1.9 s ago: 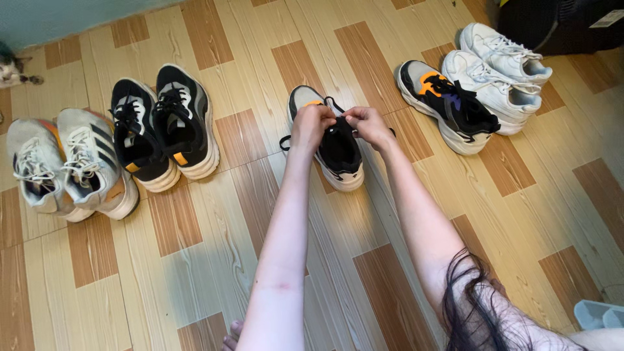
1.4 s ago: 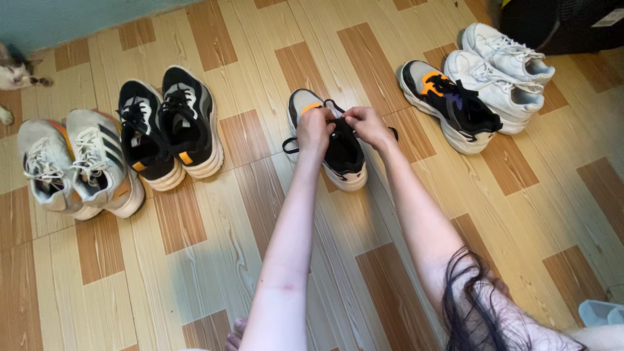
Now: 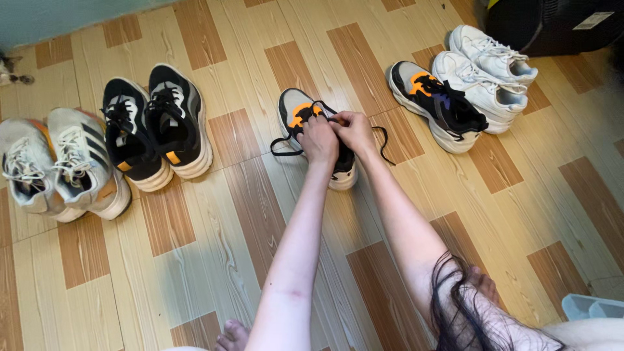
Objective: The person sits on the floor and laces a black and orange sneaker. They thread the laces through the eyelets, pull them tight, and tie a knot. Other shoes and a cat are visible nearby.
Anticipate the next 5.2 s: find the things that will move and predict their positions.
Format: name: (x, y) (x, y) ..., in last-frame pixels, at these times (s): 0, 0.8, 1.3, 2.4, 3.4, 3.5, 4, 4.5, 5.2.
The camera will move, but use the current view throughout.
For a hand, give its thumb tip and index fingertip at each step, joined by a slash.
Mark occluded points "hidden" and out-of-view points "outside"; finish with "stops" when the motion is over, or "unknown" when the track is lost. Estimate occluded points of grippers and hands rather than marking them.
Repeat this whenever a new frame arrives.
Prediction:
black shoelace: (326, 116) (326, 117) (326, 111) (353, 122) (362, 129) (355, 133) (355, 137) (354, 135) (357, 128)
left hand: (325, 124)/(322, 123) (329, 125)/(327, 124) (334, 133)/(321, 118) (309, 146)/(285, 117) (306, 144)/(288, 117) (306, 144)/(291, 118) (319, 137)/(310, 118) stops
right hand: (331, 125)/(333, 121) (337, 118)/(333, 118) (333, 111)/(334, 113) (373, 119)/(374, 128) (413, 112)/(403, 123) (398, 108)/(398, 120) (384, 149)/(383, 146) (388, 155)/(393, 157) (388, 109)/(381, 96)

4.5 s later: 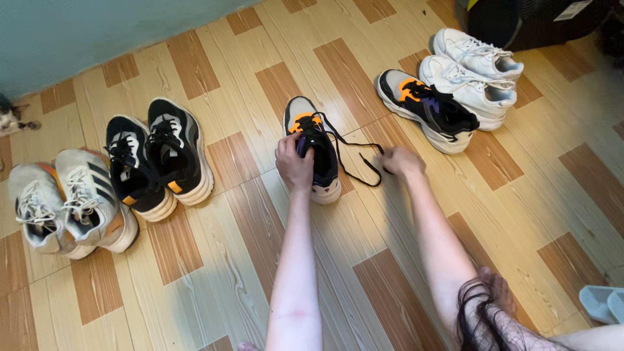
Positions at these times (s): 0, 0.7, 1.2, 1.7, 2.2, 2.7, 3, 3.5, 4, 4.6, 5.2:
black shoelace: (345, 144) (341, 138) (334, 134) (312, 132) (308, 134) (306, 133) (304, 133) (304, 132) (307, 131) (299, 136) (297, 139)
left hand: (308, 149)/(297, 135) (305, 151)/(298, 136) (310, 141)/(300, 136) (315, 147)/(301, 139) (298, 141)/(295, 141) (297, 141)/(295, 140) (302, 142)/(297, 140) (302, 142)/(297, 137) (298, 136)/(297, 139) (278, 135)/(280, 138) (260, 149)/(252, 140)
right hand: (380, 160)/(385, 161) (368, 117)/(359, 106) (332, 116)/(328, 115) (308, 130)/(308, 129) (313, 141)/(314, 137) (309, 142)/(310, 139) (309, 138)/(312, 136) (307, 140)/(311, 138) (308, 139)/(309, 136) (323, 156)/(328, 113) (325, 155)/(335, 120)

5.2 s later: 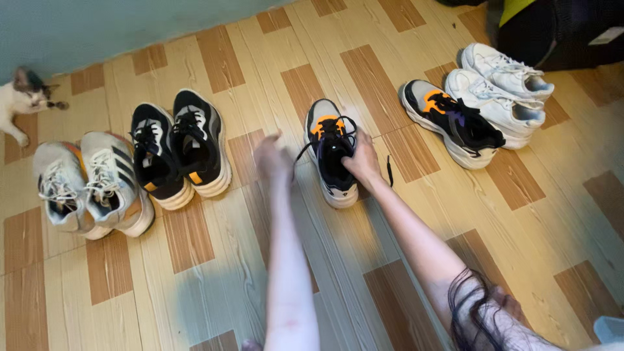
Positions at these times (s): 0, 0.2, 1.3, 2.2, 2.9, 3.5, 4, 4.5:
black and orange sneaker: (331, 152) (336, 150) (336, 154) (334, 109) (336, 114) (337, 152) stops
black shoelace: (320, 139) (328, 136) (337, 139) (338, 119) (340, 119) (339, 137) (338, 135) (341, 115)
left hand: (283, 145)/(276, 135) (316, 143)/(315, 150) (322, 134)/(321, 147) (311, 138)/(305, 145) (315, 135)/(310, 139) (324, 147)/(317, 149) (305, 130)/(308, 135) (340, 115)/(347, 112)
right hand: (346, 158)/(360, 124) (350, 157)/(359, 128) (353, 140)/(363, 148) (372, 129)/(377, 137) (372, 129)/(376, 139) (358, 134)/(363, 143) (363, 130)/(368, 134) (327, 128)/(320, 127)

